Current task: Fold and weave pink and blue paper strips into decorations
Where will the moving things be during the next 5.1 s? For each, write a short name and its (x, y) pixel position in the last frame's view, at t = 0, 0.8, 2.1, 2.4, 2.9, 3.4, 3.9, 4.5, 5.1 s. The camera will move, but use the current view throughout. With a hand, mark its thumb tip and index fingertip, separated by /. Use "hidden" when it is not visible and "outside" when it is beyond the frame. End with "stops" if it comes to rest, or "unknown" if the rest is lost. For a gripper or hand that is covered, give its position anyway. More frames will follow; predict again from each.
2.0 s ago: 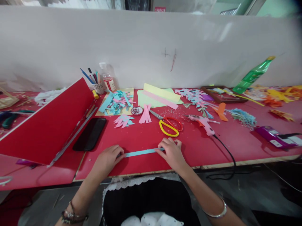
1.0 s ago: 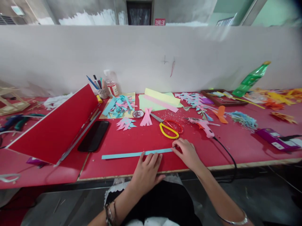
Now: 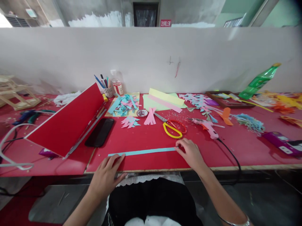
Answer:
long light blue paper strip: (143, 152) (145, 150) (150, 130) (148, 124) (149, 126) (149, 130) (147, 128) (143, 122) (152, 130)
left hand: (125, 172)/(125, 156) (136, 153)/(138, 149) (143, 128)/(139, 133) (135, 123)/(128, 127) (136, 126)/(131, 131) (145, 129)/(146, 130) (141, 126)/(140, 128) (128, 113)/(128, 113) (150, 129)/(147, 133)
right hand: (177, 147)/(177, 147) (150, 151)/(148, 150) (158, 131)/(157, 132) (166, 124)/(167, 125) (168, 115)/(164, 111) (152, 131)/(150, 130) (155, 125)/(156, 129) (158, 121)/(159, 125) (157, 129)/(158, 131)

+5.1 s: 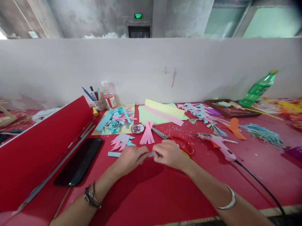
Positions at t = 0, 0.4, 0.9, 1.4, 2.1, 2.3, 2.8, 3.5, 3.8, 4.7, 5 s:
long light blue paper strip: (150, 154) (137, 139) (141, 150) (140, 134) (144, 152) (147, 148) (147, 155) (149, 150) (149, 141) (144, 141) (138, 133)
left hand: (148, 153)/(144, 158) (129, 139)/(127, 143) (143, 152)/(142, 153) (113, 134)/(113, 136) (146, 151)/(144, 144) (144, 150)/(141, 152) (148, 156)/(143, 164) (143, 150)/(140, 157) (132, 143)/(126, 151) (122, 139)/(121, 142) (106, 129)/(106, 130)
right hand: (157, 152)/(158, 155) (172, 135)/(172, 139) (149, 151)/(154, 155) (165, 135)/(168, 142) (159, 148)/(158, 152) (158, 148)/(155, 150) (153, 155)/(155, 158) (159, 150)/(159, 153) (171, 136)/(170, 140) (160, 138)/(163, 145) (165, 134)/(167, 140)

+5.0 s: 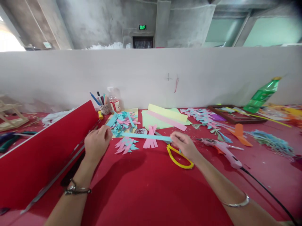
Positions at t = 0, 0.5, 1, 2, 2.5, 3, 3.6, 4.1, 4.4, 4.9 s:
long light blue paper strip: (143, 136) (149, 160) (152, 152) (149, 155) (149, 153) (145, 139) (144, 143) (148, 156) (153, 180) (157, 184)
left hand: (111, 132)/(111, 133) (151, 160)/(149, 162) (145, 153)/(142, 158) (145, 156)/(146, 157) (141, 150)/(139, 154) (120, 136)/(119, 140) (133, 143)/(138, 131) (132, 137)/(136, 144) (154, 155)/(153, 168) (164, 167)/(159, 181)
right hand: (169, 138)/(171, 144) (157, 157)/(157, 161) (166, 151)/(166, 155) (152, 156)/(153, 158) (156, 149)/(160, 156) (167, 137)/(170, 145) (156, 145)/(160, 153) (150, 155)/(154, 162) (155, 148)/(158, 151) (157, 146)/(158, 151)

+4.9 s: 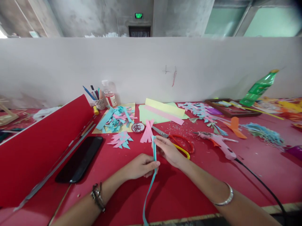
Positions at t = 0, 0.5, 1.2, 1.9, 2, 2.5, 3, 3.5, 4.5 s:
long light blue paper strip: (153, 177) (155, 183) (140, 185) (140, 184) (140, 184) (133, 183) (136, 182) (139, 181) (145, 174)
left hand: (160, 161)/(155, 175) (151, 149)/(152, 149) (149, 147)/(149, 151) (149, 145)/(149, 154) (149, 144)/(148, 154) (149, 144)/(149, 153) (148, 144)/(146, 153) (149, 145)/(148, 155) (147, 143)/(146, 153)
right hand: (153, 140)/(155, 145) (151, 147)/(155, 152) (151, 149)/(157, 156) (149, 147)/(150, 155) (149, 147)/(151, 155) (151, 143)/(154, 152) (150, 147)/(152, 154) stops

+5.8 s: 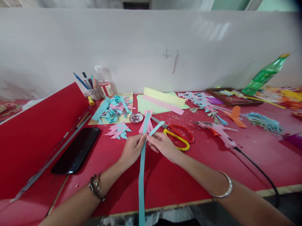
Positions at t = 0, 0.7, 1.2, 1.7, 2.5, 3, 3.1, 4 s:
long light blue paper strip: (142, 166) (143, 163) (144, 158) (145, 155) (147, 151) (148, 147) (146, 147) (146, 144)

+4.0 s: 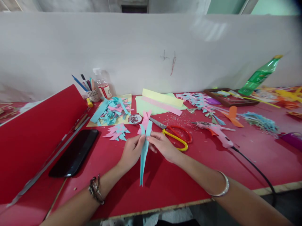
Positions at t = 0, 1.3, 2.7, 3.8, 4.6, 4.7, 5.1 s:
long light blue paper strip: (145, 146) (145, 140) (145, 138) (145, 133) (146, 129) (146, 128) (138, 120)
left hand: (146, 136)/(149, 149) (145, 135)/(143, 147) (145, 137)/(145, 149) (145, 136)/(143, 147) (145, 137)/(144, 151) (145, 136)/(144, 151) (141, 133)/(141, 147)

